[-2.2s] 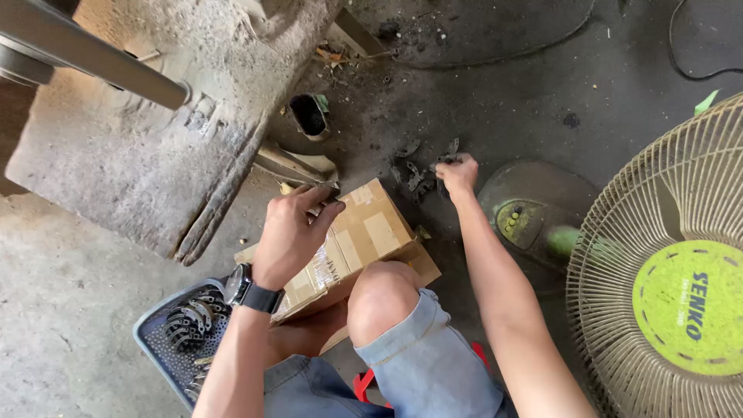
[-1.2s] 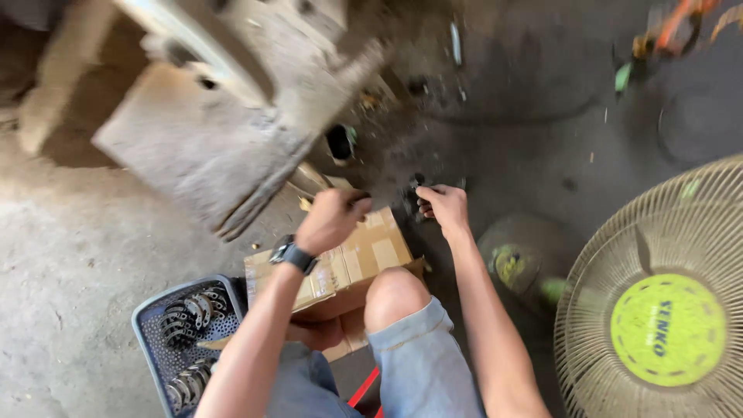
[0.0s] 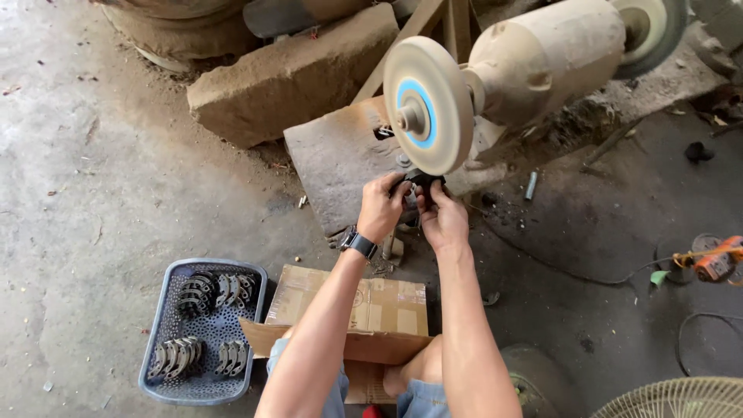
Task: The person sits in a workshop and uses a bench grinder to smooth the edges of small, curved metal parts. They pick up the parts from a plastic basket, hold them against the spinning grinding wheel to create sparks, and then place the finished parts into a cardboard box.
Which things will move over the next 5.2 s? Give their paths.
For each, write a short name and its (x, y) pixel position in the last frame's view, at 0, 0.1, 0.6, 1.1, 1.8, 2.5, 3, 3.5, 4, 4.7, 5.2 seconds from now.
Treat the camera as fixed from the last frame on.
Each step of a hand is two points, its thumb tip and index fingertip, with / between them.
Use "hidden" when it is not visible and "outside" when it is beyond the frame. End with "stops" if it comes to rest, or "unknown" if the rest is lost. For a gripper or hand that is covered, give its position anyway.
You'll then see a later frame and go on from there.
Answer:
curved metal brake shoe: (418, 178) (418, 177) (420, 176) (417, 176) (419, 178) (414, 177) (418, 179) (414, 179) (417, 175) (402, 177) (411, 174)
left hand: (406, 183)/(404, 174) (405, 183)/(403, 175) (410, 176)/(409, 170) (407, 175)/(405, 170) (411, 176)/(409, 171) (404, 183)/(404, 174) (408, 179)/(407, 172) (404, 186)/(402, 177) (407, 183)/(406, 174) (387, 191)/(384, 181) (403, 188)/(400, 178)
right hand: (438, 181)/(432, 178) (436, 180)/(429, 178) (438, 179)/(432, 173) (432, 179)/(425, 174) (435, 180)/(426, 175) (432, 180)/(426, 176) (434, 181)/(424, 177) (434, 181)/(429, 176) (439, 179)/(430, 176) (420, 180)/(411, 175) (432, 175)/(427, 169)

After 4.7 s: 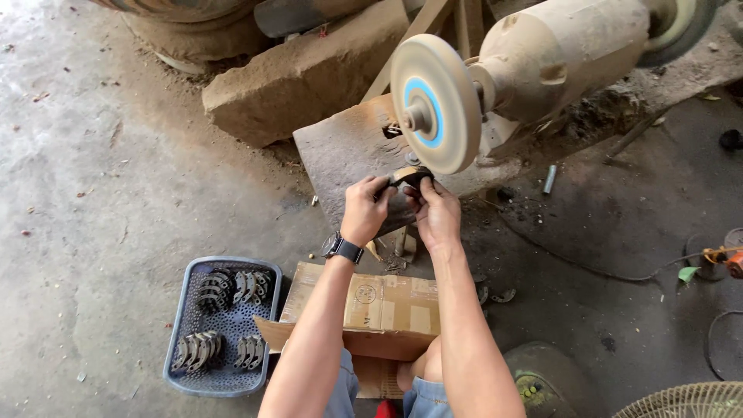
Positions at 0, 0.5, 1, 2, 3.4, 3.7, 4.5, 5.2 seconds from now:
curved metal brake shoe: (407, 174) (417, 171) (417, 173) (416, 175) (414, 167) (421, 174) stops
left hand: (392, 189)/(389, 179) (409, 186)/(406, 175) (408, 187)/(405, 178) (406, 193)/(403, 186) (401, 184)/(397, 175) (413, 180)/(409, 172) (408, 184)/(406, 175) (417, 181)/(414, 172)
right hand: (426, 177)/(417, 172) (438, 172)/(434, 165) (439, 175)/(432, 173) (435, 172)/(429, 167) (434, 167)/(427, 163) (446, 173)/(438, 168) (440, 177)/(434, 172) (448, 169)/(442, 164)

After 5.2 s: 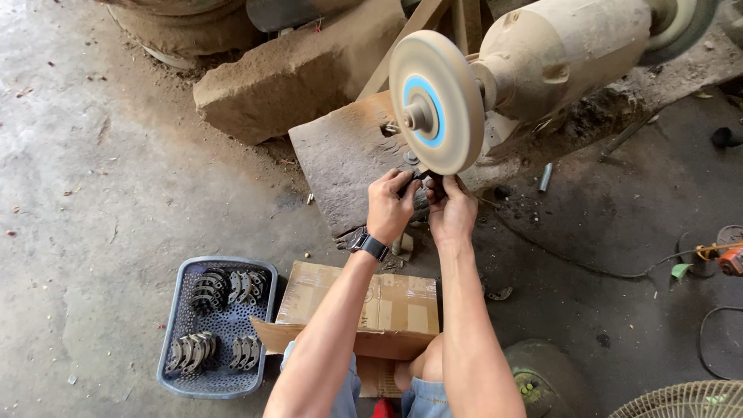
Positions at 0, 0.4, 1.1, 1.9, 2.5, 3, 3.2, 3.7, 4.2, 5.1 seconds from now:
left hand: (417, 182)/(414, 174) (398, 187)/(395, 177) (412, 184)/(409, 176) (409, 194)/(406, 188) (409, 187)/(406, 176) (402, 184)/(399, 174) (401, 191)/(397, 184) (402, 192)/(398, 184) (417, 184)/(413, 174) (403, 190)/(399, 180)
right hand: (449, 170)/(443, 165) (431, 175)/(422, 172) (444, 172)/(437, 168) (439, 176)/(435, 169) (439, 170)/(432, 166) (435, 170)/(426, 167) (433, 176)/(428, 173) (430, 170)/(426, 166) (448, 171)/(445, 166) (432, 172)/(426, 167)

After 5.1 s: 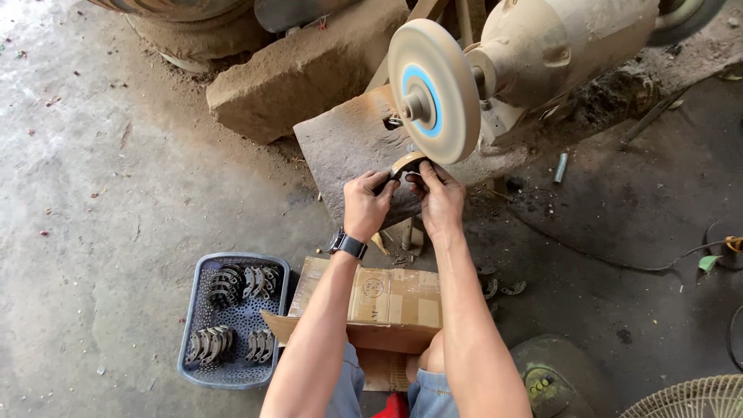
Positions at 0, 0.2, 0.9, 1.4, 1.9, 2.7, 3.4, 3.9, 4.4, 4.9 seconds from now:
curved metal brake shoe: (406, 163) (404, 162) (404, 161) (404, 162) (405, 165) (413, 165) (432, 165) (418, 161) stops
left hand: (397, 182)/(392, 173) (395, 182)/(390, 172) (388, 178)/(386, 168) (392, 177)/(389, 168) (394, 182)/(389, 173) (403, 175)/(399, 162) (424, 169)/(421, 160) (403, 172)/(399, 161) (405, 171)/(402, 161) (414, 170)/(411, 161)
right hand: (425, 164)/(420, 159) (423, 163)/(419, 159) (422, 165)/(415, 161) (425, 165)/(420, 160) (426, 166)/(420, 161) (439, 166)/(433, 162) (459, 166)/(448, 161) (440, 164)/(434, 158) (441, 159)/(433, 155) (449, 161)/(441, 156)

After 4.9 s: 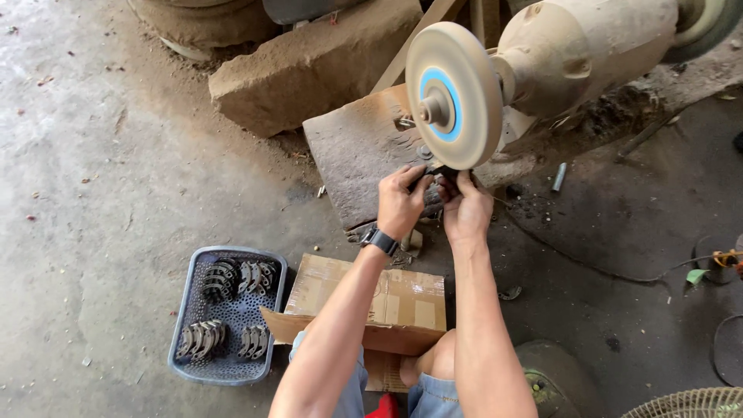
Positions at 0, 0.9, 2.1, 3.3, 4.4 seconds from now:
left hand: (430, 177)/(426, 167) (409, 179)/(408, 167) (426, 183)/(422, 173) (432, 172)/(432, 170) (405, 179)/(413, 167)
right hand: (464, 170)/(456, 164) (445, 172)/(439, 168) (458, 172)/(452, 167) (464, 182)/(455, 182) (444, 177)/(438, 171)

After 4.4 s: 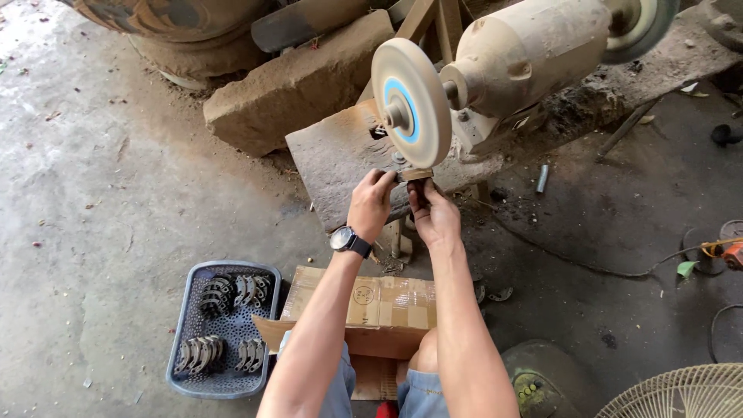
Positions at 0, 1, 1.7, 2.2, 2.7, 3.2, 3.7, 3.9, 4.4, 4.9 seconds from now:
curved metal brake shoe: (414, 175) (370, 195) (266, 243) (254, 274) stops
curved metal brake shoe: hidden hidden hidden hidden hidden hidden hidden (493, 275) (493, 275) (484, 262)
left hand: (390, 185)/(396, 173) (360, 228)/(354, 215) (262, 280)/(253, 265) (258, 296)/(257, 291) (269, 291)/(270, 289) (254, 276)/(250, 273) (419, 250)/(420, 242) (495, 284)/(495, 271) (520, 279)/(522, 268) (500, 260)/(503, 248)
right hand: (429, 181)/(423, 176) (382, 186)/(375, 187) (281, 240)/(279, 237) (281, 252)/(279, 247) (295, 248)/(295, 244) (303, 238)/(302, 235) (467, 220)/(460, 220) (559, 242)/(553, 247) (494, 296)/(496, 296) (472, 266)/(472, 269)

